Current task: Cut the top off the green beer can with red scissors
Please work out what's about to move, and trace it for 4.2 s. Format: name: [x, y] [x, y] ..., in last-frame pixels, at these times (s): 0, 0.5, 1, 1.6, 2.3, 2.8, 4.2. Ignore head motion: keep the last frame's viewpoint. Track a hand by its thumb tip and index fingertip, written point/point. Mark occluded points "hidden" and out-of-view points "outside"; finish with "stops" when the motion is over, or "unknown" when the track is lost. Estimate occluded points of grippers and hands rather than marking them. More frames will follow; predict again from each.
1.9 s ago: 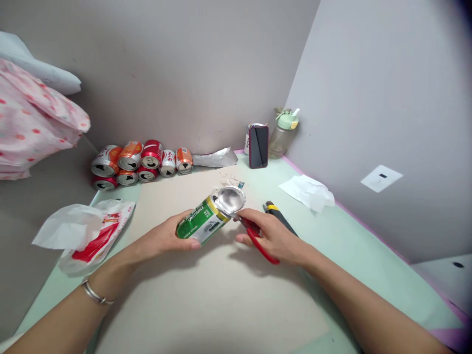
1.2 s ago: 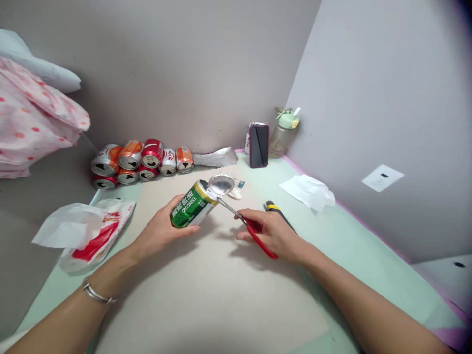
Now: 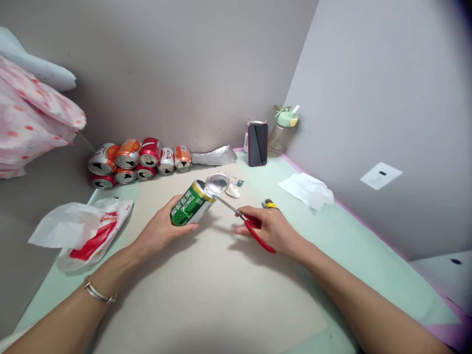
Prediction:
green beer can: [192, 204] [195, 207] [189, 200] [195, 209] [193, 203] [188, 207] [182, 198]
red-handled scissors: [245, 220] [246, 224] [246, 225] [243, 224] [243, 222] [242, 232] [244, 230]
left hand: [202, 222]/[195, 199] [202, 229]/[199, 202] [191, 212]/[183, 185] [198, 230]/[199, 206] [181, 197]/[191, 200] [177, 193]/[191, 201] [177, 194]/[175, 192]
right hand: [233, 229]/[244, 228] [233, 233]/[239, 228] [233, 230]/[239, 233] [231, 232]/[235, 225] [231, 229]/[236, 225] [228, 242]/[234, 234] [233, 230]/[230, 239]

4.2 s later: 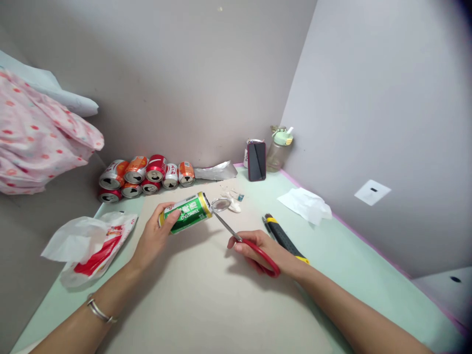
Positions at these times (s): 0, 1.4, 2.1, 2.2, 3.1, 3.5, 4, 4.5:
green beer can: [187, 213] [181, 209] [185, 212] [186, 211] [185, 212] [191, 218] stops
red-handled scissors: [245, 246] [308, 200] [248, 238] [249, 240] [242, 240] stops
left hand: [182, 209]/[180, 208] [171, 203]/[178, 202] [172, 205]/[181, 204] [172, 206]/[181, 204] [174, 206]/[183, 205] [181, 209]/[190, 211] [182, 209]/[192, 213] [184, 211]/[196, 215]
right hand: [234, 245]/[231, 255] [315, 186]/[300, 189] [236, 249]/[234, 236] [236, 246]/[235, 232] [233, 251]/[235, 243] [232, 252]/[235, 245] [232, 249]/[234, 243] [235, 247]/[235, 248]

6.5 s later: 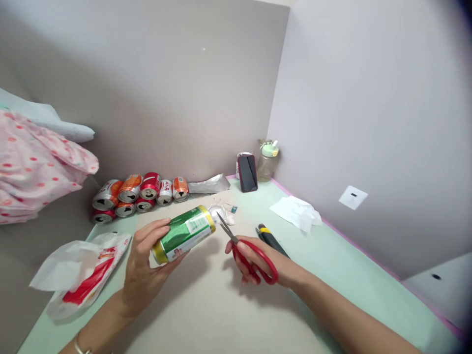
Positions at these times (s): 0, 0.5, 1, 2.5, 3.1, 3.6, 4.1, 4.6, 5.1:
green beer can: [184, 234] [185, 229] [190, 235] [203, 250] [201, 251] [203, 253] [197, 253] [199, 250] [200, 248]
left hand: [181, 246]/[167, 227] [191, 243]/[172, 221] [189, 251]/[193, 230] [205, 266]/[195, 241] [203, 272]/[198, 243] [205, 273]/[202, 243] [198, 276]/[199, 244] [202, 271]/[200, 240] [195, 261]/[194, 239]
right hand: [236, 240]/[231, 258] [241, 238]/[227, 255] [246, 234]/[228, 254] [225, 259]/[226, 244] [227, 257]/[232, 265] [225, 257]/[232, 254] [228, 259]/[228, 263] [226, 257]/[228, 252] [226, 258]/[228, 244]

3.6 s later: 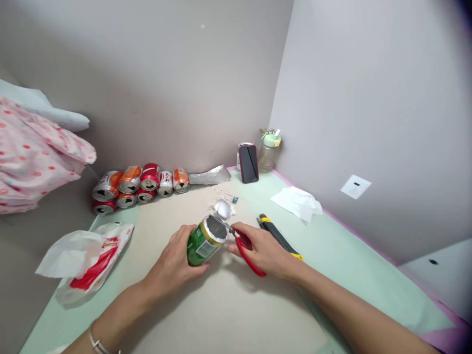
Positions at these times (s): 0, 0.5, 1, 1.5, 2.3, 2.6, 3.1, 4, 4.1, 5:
left hand: [208, 260]/[205, 232] [201, 263]/[201, 233] [205, 258]/[202, 229] [198, 249]/[196, 228] [203, 257]/[199, 231] [207, 261]/[205, 234] [207, 270]/[208, 238] [203, 260]/[203, 233] [204, 260]/[203, 233] [210, 261]/[208, 233]
right hand: [228, 245]/[234, 242] [231, 247]/[230, 251] [228, 244]/[230, 240] [229, 246]/[230, 233] [236, 245]/[237, 245] [232, 244]/[234, 239] [236, 246]/[249, 250] [232, 245]/[238, 244] [234, 244]/[242, 246] [231, 247]/[234, 242]

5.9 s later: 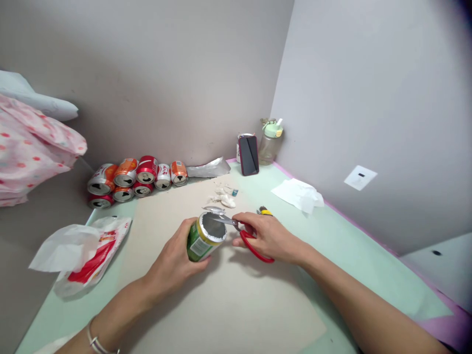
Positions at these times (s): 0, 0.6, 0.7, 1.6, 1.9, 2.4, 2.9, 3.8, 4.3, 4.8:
left hand: [206, 253]/[204, 223] [206, 252]/[201, 224] [208, 253]/[202, 224] [210, 265]/[208, 229] [211, 263]/[209, 231] [210, 259]/[210, 227] stops
right hand: [233, 241]/[233, 228] [234, 239]/[240, 238] [235, 241]/[242, 241] [239, 244]/[245, 243] [235, 242]/[239, 237] [233, 240]/[235, 228] [232, 242]/[238, 237] [235, 239]/[236, 226] stops

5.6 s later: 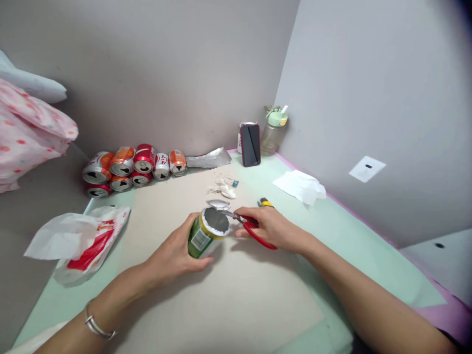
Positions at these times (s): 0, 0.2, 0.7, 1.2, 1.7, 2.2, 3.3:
left hand: [211, 256]/[211, 220] [211, 255]/[210, 221] [211, 255]/[212, 221] [209, 247]/[207, 217] [214, 259]/[216, 224] [208, 270]/[215, 221] [207, 241]/[204, 211]

